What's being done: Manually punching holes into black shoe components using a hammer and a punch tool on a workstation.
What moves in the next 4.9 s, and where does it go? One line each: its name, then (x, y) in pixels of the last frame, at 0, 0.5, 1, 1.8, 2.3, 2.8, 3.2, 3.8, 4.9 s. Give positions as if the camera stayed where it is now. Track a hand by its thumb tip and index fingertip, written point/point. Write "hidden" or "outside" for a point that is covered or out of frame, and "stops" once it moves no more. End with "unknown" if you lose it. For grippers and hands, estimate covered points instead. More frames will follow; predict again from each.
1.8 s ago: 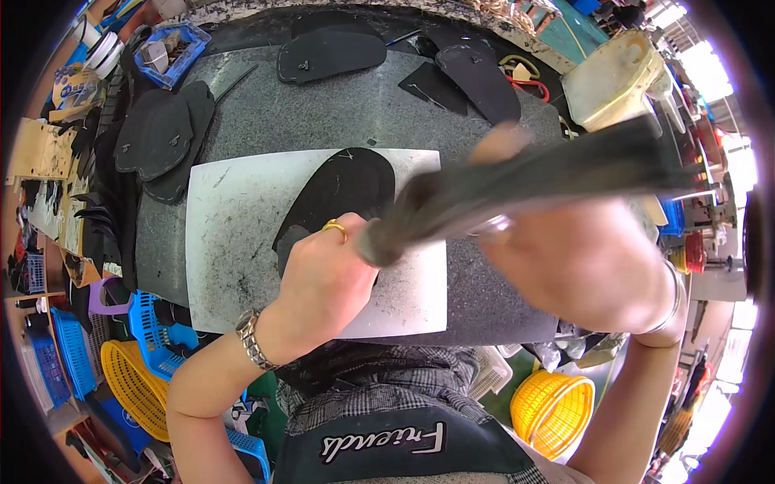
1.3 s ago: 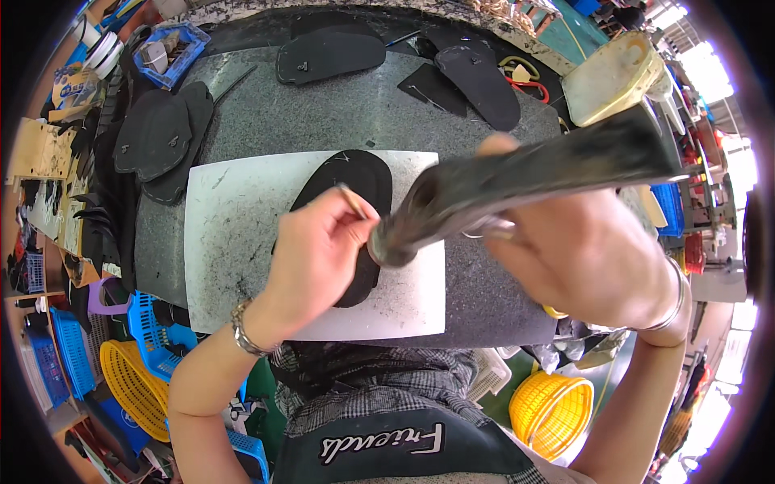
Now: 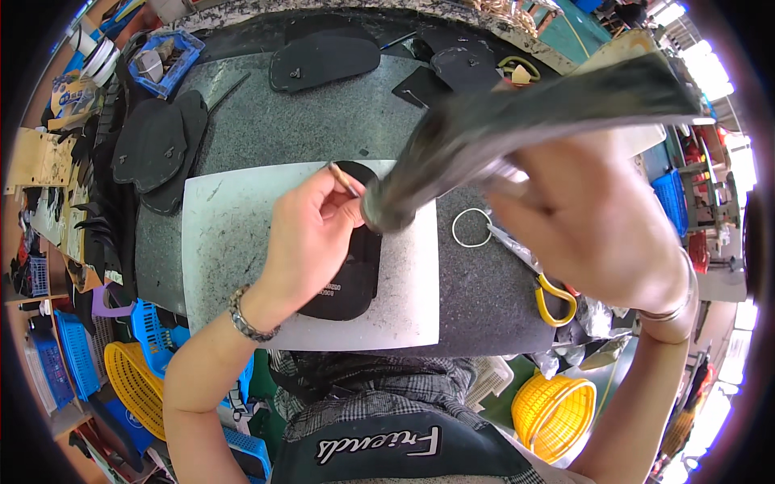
metal cobbler's hammer: (484, 136) (461, 134) (468, 70) (459, 34) (459, 51) (459, 60) (434, 87) (448, 125) (440, 238)
small metal hole punch: (346, 183) (346, 171) (346, 159) (349, 156) (350, 154) (349, 152) (355, 147) (288, 143) (332, 319)
black shoe piece with white printed numbers: (339, 242) (339, 242) (339, 242) (339, 242) (339, 242) (339, 242) (339, 242) (339, 242) (324, 295)
left hand: (373, 210)/(367, 201) (376, 208)/(373, 200) (374, 186)/(363, 179) (373, 181)/(367, 174) (375, 175)/(366, 169) (370, 167)/(362, 167) (370, 166)/(365, 164) (345, 169)/(330, 169) (343, 325)/(337, 323)
right hand: (494, 184)/(469, 144) (502, 165)/(464, 124) (496, 148)/(469, 99) (467, 105)/(445, 60) (468, 114)/(458, 83) (475, 108)/(460, 80) (483, 121)/(472, 94) (482, 168)/(470, 140) (457, 260)/(449, 234)

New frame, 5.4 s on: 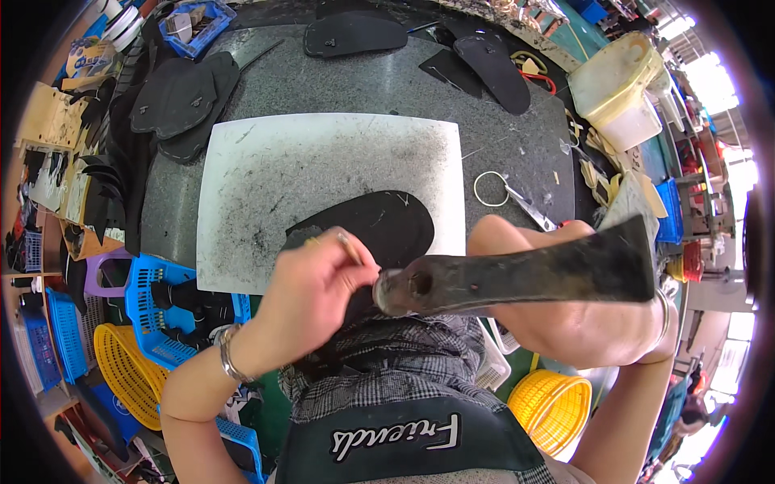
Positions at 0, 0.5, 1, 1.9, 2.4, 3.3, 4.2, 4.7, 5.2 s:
metal cobbler's hammer: (484, 281) (482, 271) (493, 255) (560, 201) (508, 229) (536, 178) (585, 128) (515, 171) (561, 112)
small metal hole punch: (351, 250) (365, 250) (379, 249) hidden hidden hidden (422, 227) (403, 202) (383, 177)
left hand: (368, 273)/(368, 265) (371, 271)/(378, 264) (384, 263)/(386, 256) (383, 257)/(386, 245) (399, 253)/(402, 245) (408, 238)/(408, 237) (419, 233)/(418, 226) (418, 227)/(413, 220) (412, 208)/(404, 200)
right hand: (522, 246)/(513, 223) (497, 271)/(491, 264) (513, 285)/(497, 252) (518, 247)/(503, 207) (522, 265)/(509, 226) (541, 221)/(520, 184) (563, 171)/(574, 122) (537, 220)/(513, 169) (539, 184)/(530, 124)

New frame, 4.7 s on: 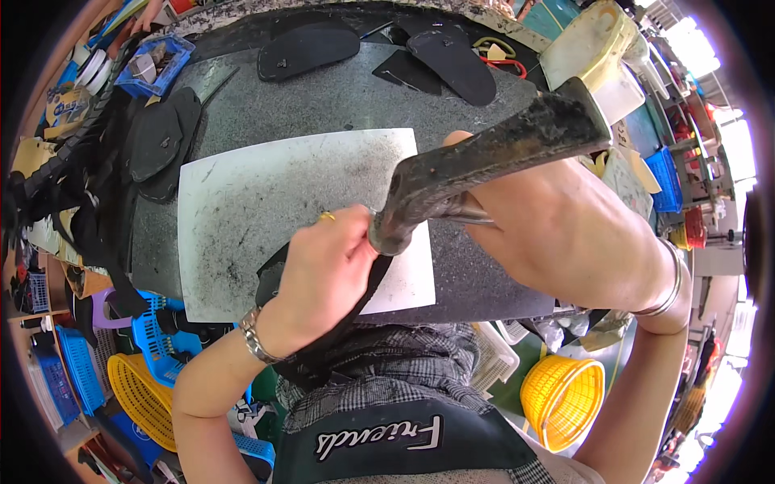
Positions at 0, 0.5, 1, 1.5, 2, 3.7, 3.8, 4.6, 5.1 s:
metal cobbler's hammer: (460, 173) (487, 104) (444, 168) (455, 209) (445, 236) (452, 221) (480, 210) (533, 153) (481, 229)
small metal hole punch: (360, 217) (338, 195) (381, 270) (304, 240) (317, 253) hidden (348, 233) (352, 239) (364, 237)
black shoe piece with white printed numbers: (325, 259) (325, 259) (321, 259) (343, 208) stops
left hand: (381, 239)/(373, 233) (371, 222)/(362, 214) (376, 290)/(371, 238) (299, 268)/(321, 236) (342, 272)/(335, 265) (369, 273)/(367, 260) (372, 262)/(365, 253) (373, 254)/(366, 256) (382, 256)/(383, 253)
right hand: (492, 222)/(456, 172) (472, 190)/(449, 127) (469, 195)/(462, 175) (462, 234)/(455, 215) (460, 260)/(446, 231) (495, 262)/(463, 217) (509, 259)/(486, 210) (541, 212)/(543, 138) (525, 261)/(499, 226)

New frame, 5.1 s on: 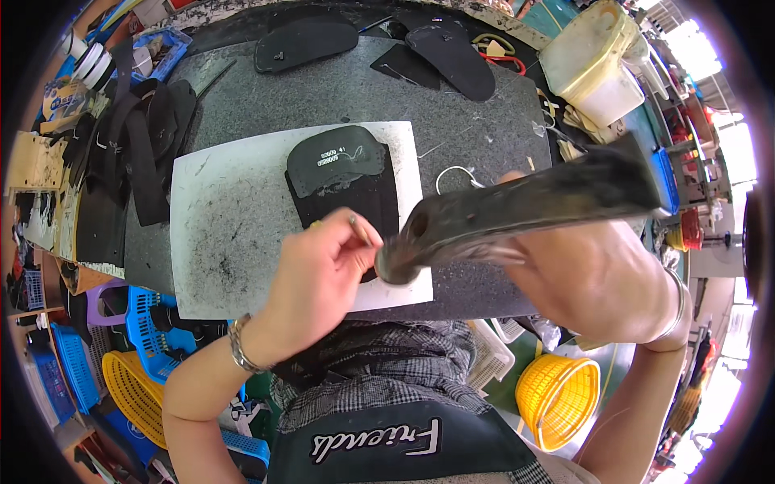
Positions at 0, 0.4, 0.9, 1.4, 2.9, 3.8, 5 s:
metal cobbler's hammer: (478, 224) (509, 155) (469, 189) (516, 120) (433, 208) (479, 200) (511, 182)
small metal hole punch: (360, 232) hidden hidden hidden (331, 228) (351, 235) (351, 215)
black shoe piece with white printed numbers: (344, 201) (344, 201) (344, 201) (344, 201) (344, 209) (338, 223) (338, 223)
left hand: (378, 252)/(379, 248) (381, 258)/(381, 250) (387, 248)/(383, 238) (381, 231)/(378, 222) (349, 257)/(356, 243) (359, 248)/(355, 247) (370, 238)/(361, 232)
right hand: (523, 257)/(497, 220) (520, 225)/(504, 177) (526, 231)/(502, 196) (529, 214)/(512, 177) (459, 223)/(458, 211) (475, 232)/(454, 204) (478, 232)/(449, 195)

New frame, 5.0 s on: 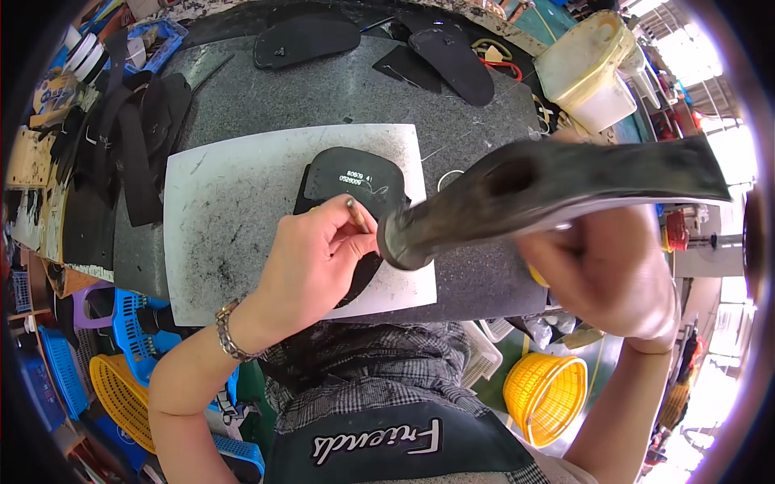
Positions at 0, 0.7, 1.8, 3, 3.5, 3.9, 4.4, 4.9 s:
metal cobbler's hammer: (533, 194) (551, 172) (514, 174) (545, 128) (563, 105) (504, 168) (525, 116) (564, 91)
small metal hole punch: (360, 218) hidden (409, 245) hidden (351, 177) (381, 192) (364, 165) (368, 164)
left hand: (378, 242)/(370, 236) (377, 263)/(383, 252) (387, 247)/(394, 235) (390, 221)/(387, 209) (385, 209)/(381, 198) (394, 212)/(393, 198) (388, 201)/(379, 192) (396, 208)/(397, 201)
right hand: (497, 241)/(474, 204) (517, 228)/(500, 166) (504, 232)/(485, 196) (535, 185)/(516, 139) (554, 173)/(539, 119) (521, 203)/(498, 161) (533, 172)/(514, 125) (548, 155)/(541, 113)

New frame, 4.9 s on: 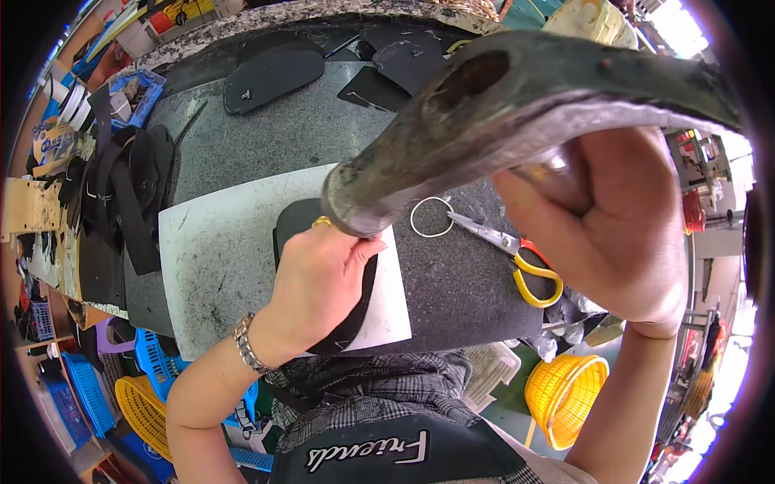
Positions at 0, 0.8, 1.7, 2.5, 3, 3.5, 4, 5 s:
metal cobbler's hammer: (515, 106) (470, 172) (428, 260) (424, 220) (434, 307) (422, 308) (513, 282) (512, 282)
small metal hole punch: (338, 202) (344, 200) (293, 304) (313, 321) (327, 316) (316, 327) (325, 325) hidden
left hand: (370, 243)/(368, 237) (370, 222)/(368, 212) (319, 307)/(322, 299) (333, 338)/(327, 334) (335, 336)/(330, 333) (326, 333)/(324, 330) (338, 336)/(332, 333) (345, 330)/(347, 328)
right hand: (500, 190)/(483, 142) (500, 215)/(466, 181) (451, 265)/(439, 244) (445, 281)/(444, 228) (463, 333)/(423, 310) (456, 321)/(423, 287) (489, 331)/(479, 296) (481, 341)/(463, 297)

